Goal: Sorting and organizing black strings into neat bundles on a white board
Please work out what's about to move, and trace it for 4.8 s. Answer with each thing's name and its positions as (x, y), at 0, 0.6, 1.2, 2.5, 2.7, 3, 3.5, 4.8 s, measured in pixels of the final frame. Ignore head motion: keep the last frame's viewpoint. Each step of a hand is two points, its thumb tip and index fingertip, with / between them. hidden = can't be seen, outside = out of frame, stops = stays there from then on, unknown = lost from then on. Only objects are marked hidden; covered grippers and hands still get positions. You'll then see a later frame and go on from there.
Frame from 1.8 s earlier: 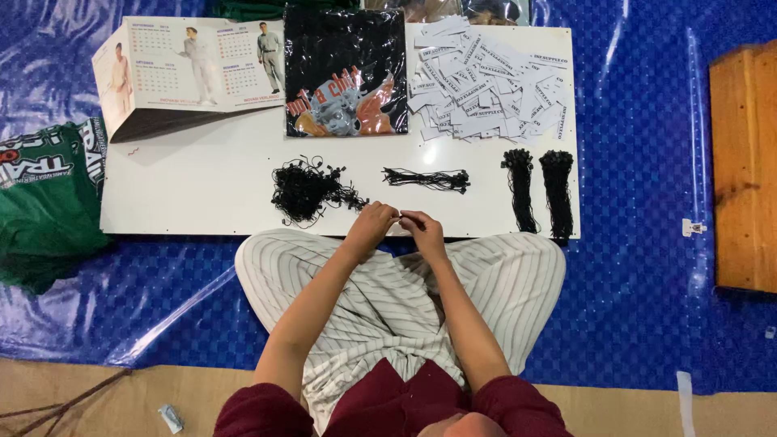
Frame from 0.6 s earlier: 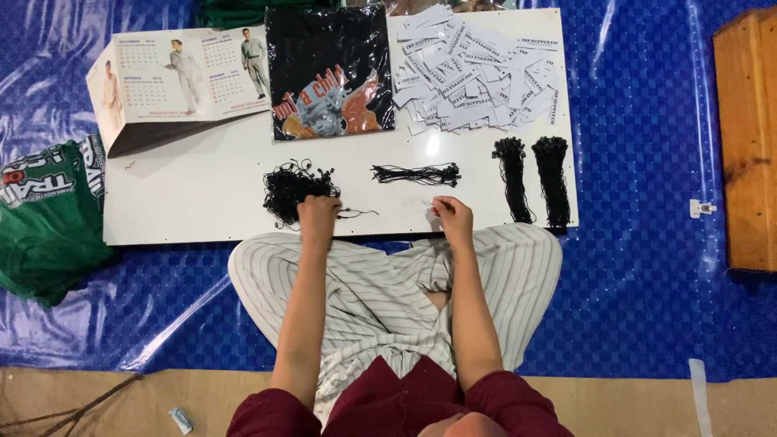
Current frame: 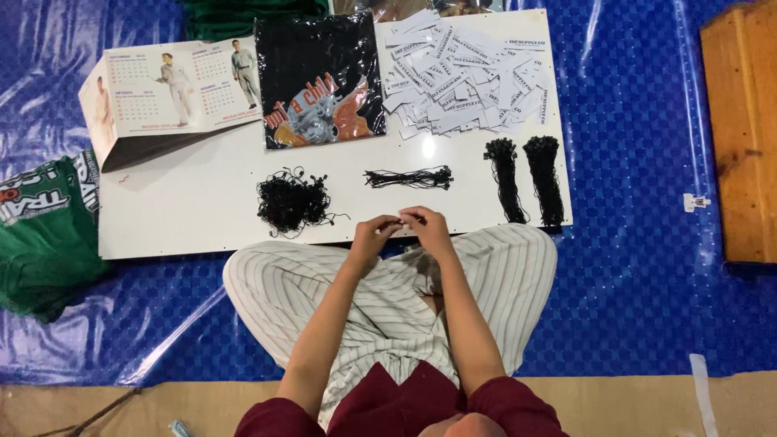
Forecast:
black tag string: (399, 221) (413, 176) hidden hidden hidden hidden hidden hidden
black tag string: hidden hidden hidden (373, 222) (384, 225) (397, 200) (410, 173) hidden
left hand: (403, 228)/(402, 219) (372, 179)/(372, 177) (359, 174)/(359, 171) (375, 224)/(372, 222) (379, 226)/(378, 224) (360, 206)/(357, 205) (371, 179)/(367, 177) (353, 213)/(351, 206)
right hand: (402, 213)/(399, 210) (456, 173)/(455, 170) (452, 172)/(456, 168) (375, 224)/(374, 217) (386, 221)/(385, 218) (438, 195)/(438, 191) (449, 170)/(452, 169) (349, 222)/(356, 216)

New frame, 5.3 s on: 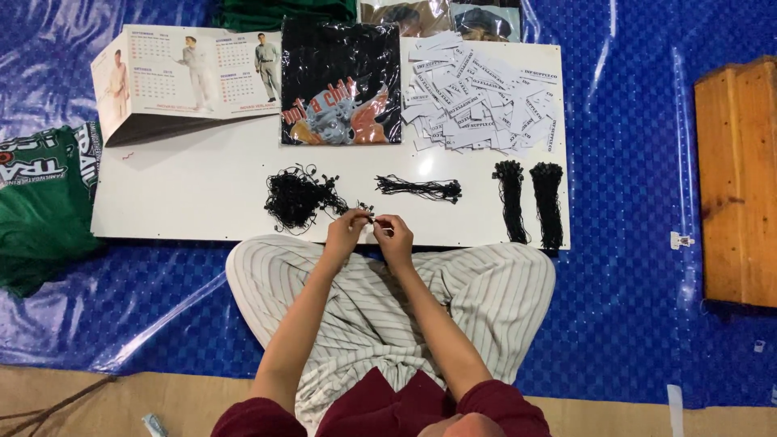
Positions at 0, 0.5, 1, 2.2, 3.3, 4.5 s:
black tag string: (371, 220) (397, 213) (391, 223) (413, 204) (412, 223) hidden
left hand: (367, 220)/(370, 212) (367, 216)/(367, 216) (385, 227)/(385, 224) (383, 205)/(378, 205) (394, 228)/(395, 225) (397, 194)/(403, 171)
right hand: (376, 221)/(378, 218) (430, 210)/(429, 210) (406, 229)/(410, 208) (450, 203)/(447, 205) (429, 217)/(427, 216) (450, 186)/(466, 171)

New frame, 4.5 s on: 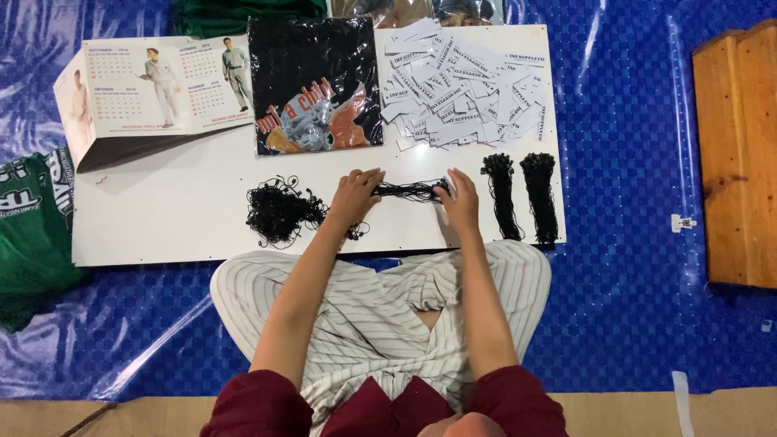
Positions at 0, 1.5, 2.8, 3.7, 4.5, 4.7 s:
black tag string: hidden hidden (386, 249) (385, 229) (454, 224) (392, 251)
left hand: (379, 199)/(383, 174) (366, 232)/(364, 223) (382, 254)/(386, 249) (359, 232)/(363, 225) (343, 230)/(340, 218) (388, 257)/(391, 242)
right hand: (433, 188)/(449, 171) (427, 205)/(424, 188) (387, 250)/(387, 241) (411, 230)/(413, 228) (423, 235)/(423, 230) (394, 251)/(390, 249)

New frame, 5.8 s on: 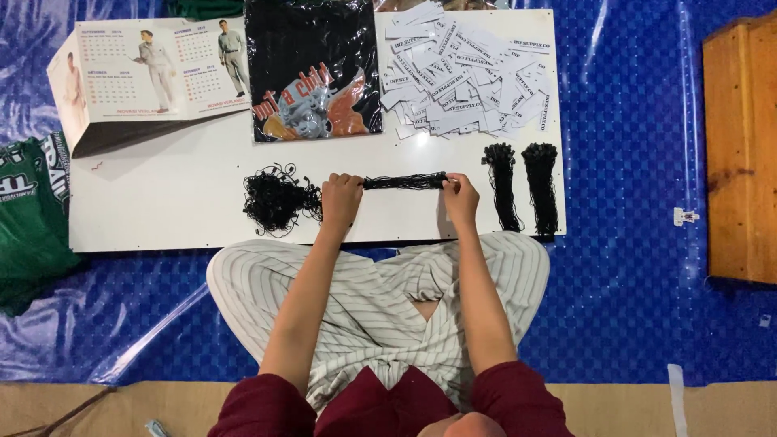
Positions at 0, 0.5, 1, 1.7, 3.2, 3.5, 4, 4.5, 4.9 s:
black tag string: hidden hidden (356, 226) (395, 210) hidden hidden hidden hidden hidden
black tag string: hidden hidden hidden hidden hidden (342, 219) (340, 222) (372, 215) (392, 206)
left hand: (360, 186)/(361, 182) (333, 216)/(332, 210) (356, 235)/(357, 224) (353, 216)/(354, 212) (338, 204)/(336, 197) (331, 227)/(332, 222) (335, 227)/(336, 218) (351, 224)/(351, 220) (348, 211)/(349, 208)
right hand: (446, 181)/(448, 177) (370, 227)/(366, 217) (360, 229)/(362, 227) (442, 210)/(440, 208) (427, 190)/(431, 184) (351, 228)/(347, 223) (346, 225)/(345, 222) (393, 208)/(393, 208) (437, 202)/(437, 201)

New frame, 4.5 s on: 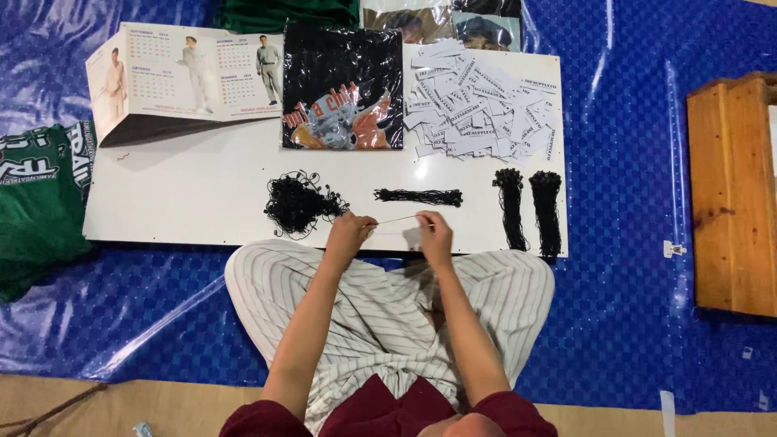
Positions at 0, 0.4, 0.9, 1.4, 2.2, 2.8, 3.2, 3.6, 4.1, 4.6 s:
black tag string: (396, 220) (416, 212) (422, 191) hidden hidden hidden hidden hidden hidden hidden
black tag string: hidden hidden hidden hidden (385, 234) (398, 233) (410, 229) (415, 223) (425, 192) hidden
left hand: (374, 227)/(374, 224) (373, 215)/(375, 211) (384, 196)/(383, 192) (370, 200)/(367, 193) (380, 239)/(381, 233) (379, 232)/(376, 230) (378, 231)/(374, 230) (379, 226)/(375, 225) (383, 196)/(379, 195) (372, 213)/(365, 206)
right hand: (419, 213)/(418, 213) (461, 211)/(459, 210) (461, 191)/(462, 191) (438, 202)/(440, 197) (392, 228)/(391, 231) (421, 234)/(418, 232) (443, 228)/(443, 225) (453, 224)/(452, 219) (466, 195)/(466, 189) (460, 195)/(460, 189)

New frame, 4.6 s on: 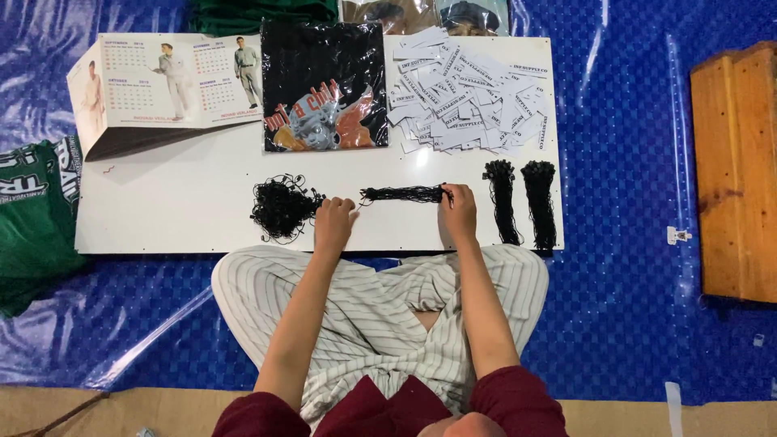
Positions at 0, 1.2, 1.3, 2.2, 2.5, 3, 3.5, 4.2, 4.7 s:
black tag string: hidden (343, 226) (344, 226) (402, 219) (405, 207) (405, 187) hidden hidden hidden
black tag string: hidden hidden hidden hidden hidden hidden hidden (350, 235) (374, 235)
left hand: (358, 214)/(350, 208) (339, 226)/(339, 220) (344, 230)/(343, 224) (370, 232)/(368, 230) (367, 216)/(370, 214) (369, 191)/(364, 187) (358, 200)/(355, 194) (342, 237)/(338, 234) (367, 241)/(368, 238)
right hand: (445, 192)/(444, 187) (353, 240)/(348, 231) (350, 240)/(346, 234) (437, 209)/(437, 209) (444, 197)/(442, 194) (444, 185)/(443, 183) (438, 190)/(439, 184) (351, 249)/(354, 245) (381, 232)/(381, 231)

